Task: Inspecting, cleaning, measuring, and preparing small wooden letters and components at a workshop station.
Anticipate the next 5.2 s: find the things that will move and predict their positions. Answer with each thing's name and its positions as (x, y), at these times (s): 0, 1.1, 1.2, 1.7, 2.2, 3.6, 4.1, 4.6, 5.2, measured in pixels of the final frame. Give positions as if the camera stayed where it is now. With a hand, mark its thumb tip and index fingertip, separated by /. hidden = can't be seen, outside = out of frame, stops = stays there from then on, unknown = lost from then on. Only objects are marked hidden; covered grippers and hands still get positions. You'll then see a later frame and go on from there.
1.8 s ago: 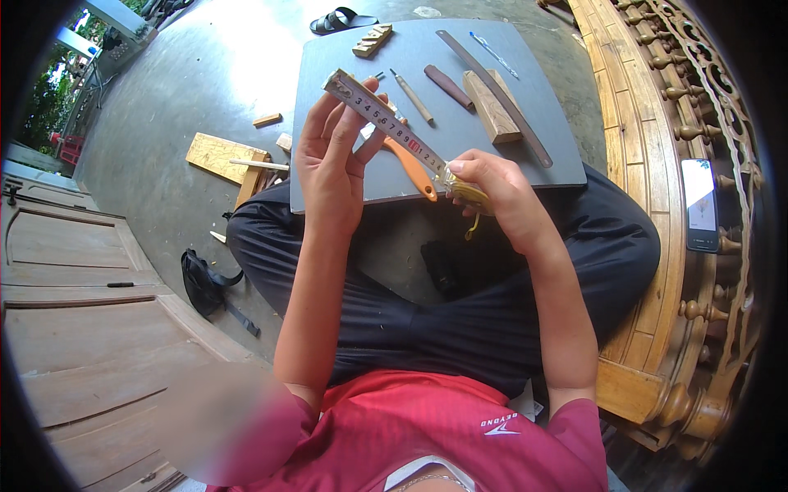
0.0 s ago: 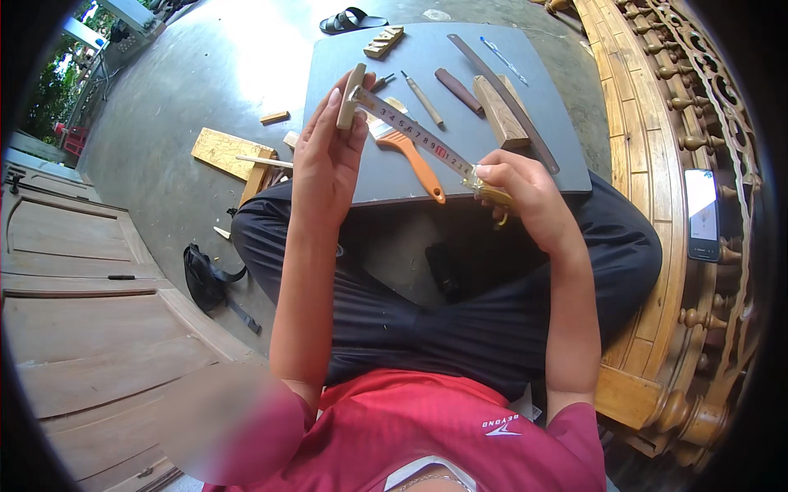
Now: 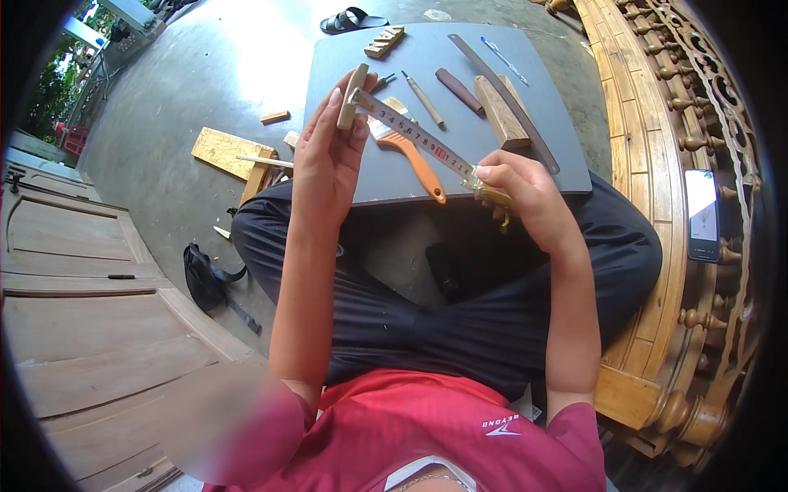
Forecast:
small pale wooden piece: (352, 97) (361, 105) (372, 110) (396, 150) (354, 152) (418, 164) (450, 160) (447, 154) (438, 154)
yellow tape measure: (491, 192) (487, 192) (485, 191) (557, 121) (552, 134) stops
long dark saw blade: (507, 97) (507, 97) (507, 97) (507, 97) (507, 97) (519, 97) (465, 152) (459, 155) (455, 165)
left hand: (331, 99)/(352, 72) (340, 106)/(362, 79) (354, 105)/(374, 84) (394, 150)/(399, 127) (351, 150)/(353, 132) (416, 173)/(414, 159) (452, 167)/(447, 156) (453, 158)/(448, 149) (446, 157)/(441, 146)
right hand: (487, 167)/(481, 185) (485, 167)/(482, 189) (488, 165)/(480, 189) (558, 116)/(556, 123) (557, 113)/(575, 107) (544, 149)/(549, 127) (488, 238)/(498, 197) (485, 258)/(491, 201) (485, 269)/(489, 213)

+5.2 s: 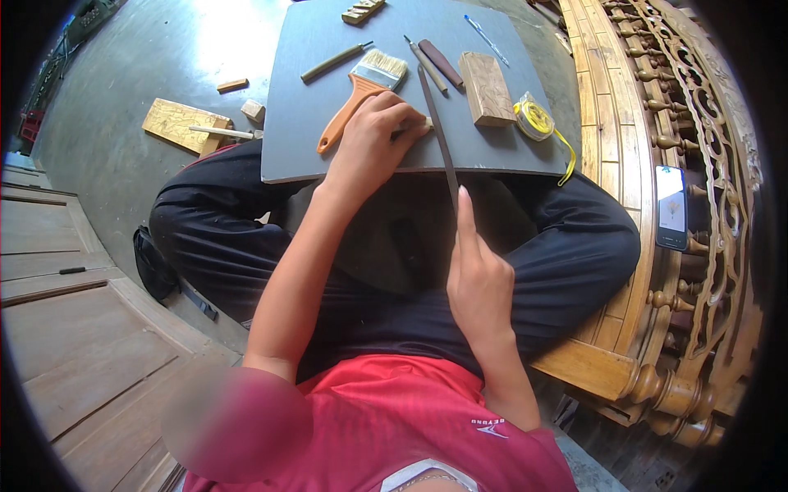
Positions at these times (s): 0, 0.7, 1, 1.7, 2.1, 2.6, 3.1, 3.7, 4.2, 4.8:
small pale wooden piece: (421, 125) (429, 131) (431, 135) (439, 160) (437, 153) (428, 147) (415, 131) stops
long dark saw blade: (441, 138) (433, 97) (434, 101) (447, 126) (443, 123) (429, 102) (439, 116) (428, 104) (427, 107) (432, 101)
black device with barcode label: (408, 246) (408, 246) (408, 246) (408, 246) (408, 246) (408, 246) (408, 246) (413, 236) (328, 125) (330, 106)
left hand: (425, 129)/(421, 118) (434, 134)/(431, 125) (437, 136)/(435, 124) (445, 164)/(445, 151) (441, 157)/(439, 144) (429, 153)/(429, 141) (432, 166)/(431, 155) (394, 247)/(416, 224) (370, 140)/(317, 76) (373, 126)/(322, 85)
right hand: (463, 247)/(472, 190) (459, 176)/(462, 123) (461, 186)/(464, 135) (466, 232)/(475, 175) (467, 222)/(472, 167) (449, 184)/(453, 128) (464, 204)/(464, 144) (459, 190)/(458, 138) (456, 192)/(461, 140) (448, 196)/(460, 147)

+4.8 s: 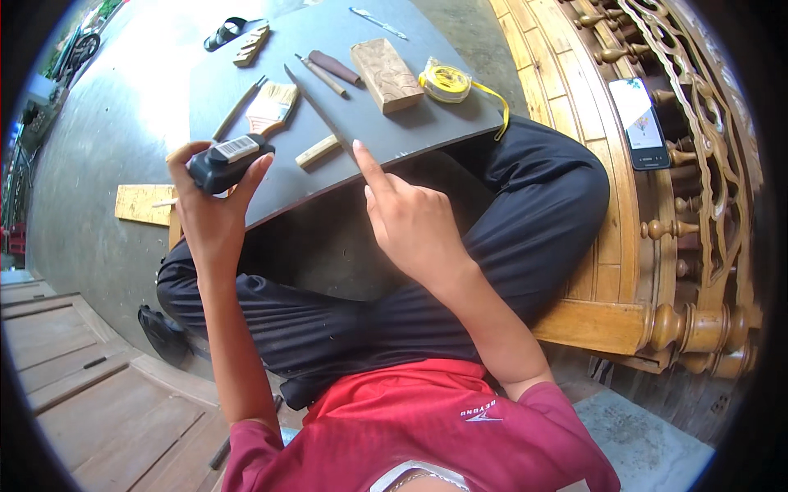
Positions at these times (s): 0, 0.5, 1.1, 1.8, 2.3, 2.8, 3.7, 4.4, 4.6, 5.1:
long dark saw blade: (323, 113) (336, 97) (360, 113) (360, 113) (360, 113) (348, 110) (315, 130) (299, 115) (313, 141) (303, 125)
black device with barcode label: (230, 161) (339, 148) (413, 196) hidden hidden hidden hidden hidden hidden hidden
left hand: (274, 163)/(218, 145) (367, 159)/(317, 115) (438, 240)/(388, 127) (354, 181)/(362, 158) (328, 181)/(327, 160) (338, 147)/(327, 124) (328, 144)/(320, 138) (316, 147)/(311, 141) stops
right hand: (375, 198)/(368, 145) (399, 184)/(401, 118) (440, 242)/(452, 171) unknown

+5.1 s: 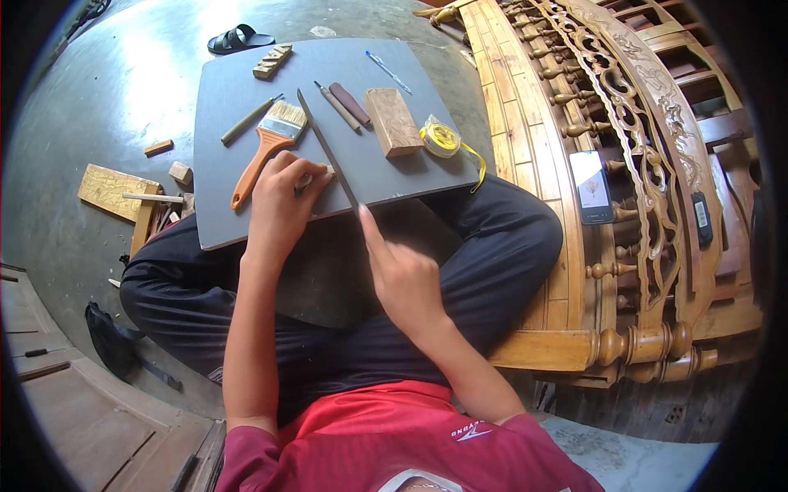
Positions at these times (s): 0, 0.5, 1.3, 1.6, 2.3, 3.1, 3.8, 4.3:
small pale wooden piece: (320, 173) (319, 176) (322, 173) (327, 182) (335, 177) stops
long dark saw blade: (329, 153) (321, 144) (337, 159) (324, 134) (330, 139) (326, 147) (331, 148) (324, 149)
left hand: (328, 177)/(323, 171) (325, 181)/(320, 174) (324, 180)/(318, 172) (329, 188)/(326, 178) (450, 318)/(466, 306) (445, 337)/(450, 329) (429, 346)/(450, 332) (438, 341)/(465, 322)
right hand: (380, 254)/(371, 206) (366, 241)/(360, 195) (383, 270)/(375, 222) (363, 224)/(356, 175) (360, 253)/(355, 199) (353, 265)/(350, 206) (370, 263)/(364, 205) (371, 260)/(366, 204)

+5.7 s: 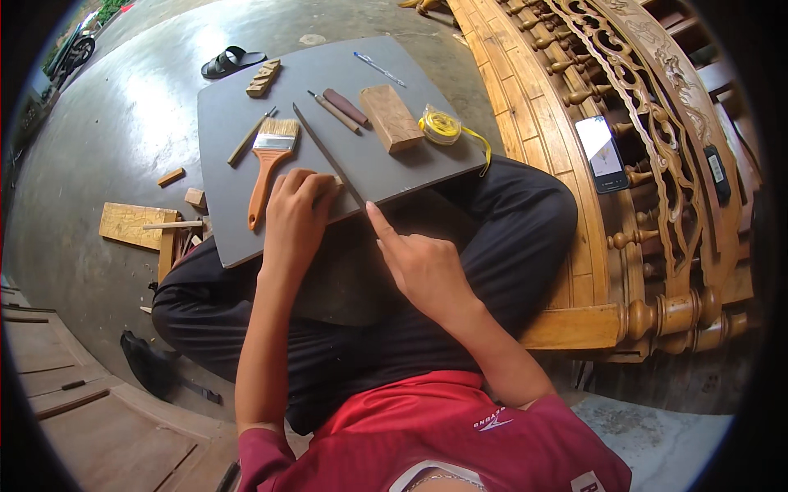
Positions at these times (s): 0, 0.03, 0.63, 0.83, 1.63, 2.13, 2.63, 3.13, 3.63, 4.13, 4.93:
small pale wooden piece: (334, 183) (333, 183) (328, 180) (332, 183) (320, 182) (310, 183) (314, 180) (316, 177) (304, 182) stops
long dark saw blade: (330, 156) (329, 157) (339, 164) (330, 146) (337, 169) (334, 170) (328, 166) (321, 154) (366, 194) (382, 157) (368, 123)
olive-handled carving chisel: (250, 137) (250, 137) (250, 137) (250, 137) (250, 137) (250, 137) (250, 137) (250, 137) (250, 137) (196, 107) (328, 132)
left hand: (333, 190)/(328, 177) (333, 189)/(329, 177) (335, 183)/(332, 173) (341, 187)/(339, 177) (331, 181)/(329, 174) (324, 182)/(324, 173) (327, 186)/(325, 182) (326, 181)/(323, 178) (313, 156)/(283, 123) (204, 109)/(197, 125) (327, 130)/(312, 114)
right hand: (393, 252)/(377, 205) (394, 253)/(378, 205) (400, 257)/(382, 211) (389, 232)/(371, 186) (403, 258)/(380, 213) (398, 254)/(377, 211) (396, 250)/(377, 209) (379, 230)/(363, 192) (429, 266)/(417, 229) (441, 232)/(433, 193) (398, 179)/(392, 141)

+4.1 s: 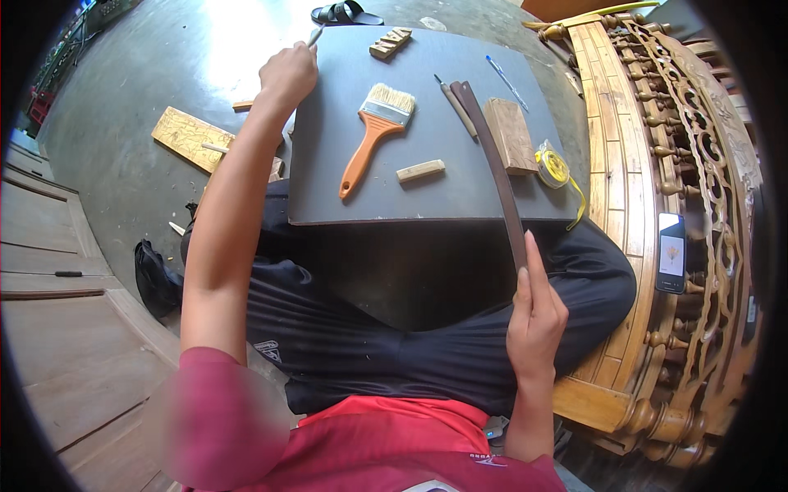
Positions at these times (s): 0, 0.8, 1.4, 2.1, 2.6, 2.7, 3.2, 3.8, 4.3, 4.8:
small pale wooden piece: (420, 171) (420, 171) (420, 171) (420, 171) (389, 160) (386, 157) (325, 182) (336, 232) (300, 211) (297, 204)
long dark saw blade: (500, 176) (488, 133) (469, 90) stops
orange-handled paintbrush: (376, 130) (376, 130) (374, 130) (498, 145) (496, 162) (497, 162) (487, 155) (349, 110) (364, 209) (360, 161)
olive-handled carving chisel: (310, 42) (456, 127) (449, 116) stops
left hand: (318, 47)/(303, 61) (454, 124)/(439, 99) (373, 151)/(342, 154) (445, 166)/(421, 155) (395, 168)/(394, 153) (376, 168)/(372, 152) (319, 193)/(311, 180) (333, 244)/(322, 232) (298, 224)/(289, 212) (295, 216)/(282, 203)
right hand: (526, 273)/(536, 233) (501, 201)/(509, 163) (450, 202)/(455, 156) (469, 151)/(477, 125) (516, 133)/(481, 132) (495, 136)/(470, 137) (496, 127)/(507, 142) (370, 90)/(392, 92) (423, 212)/(389, 184) (410, 157)/(383, 132)

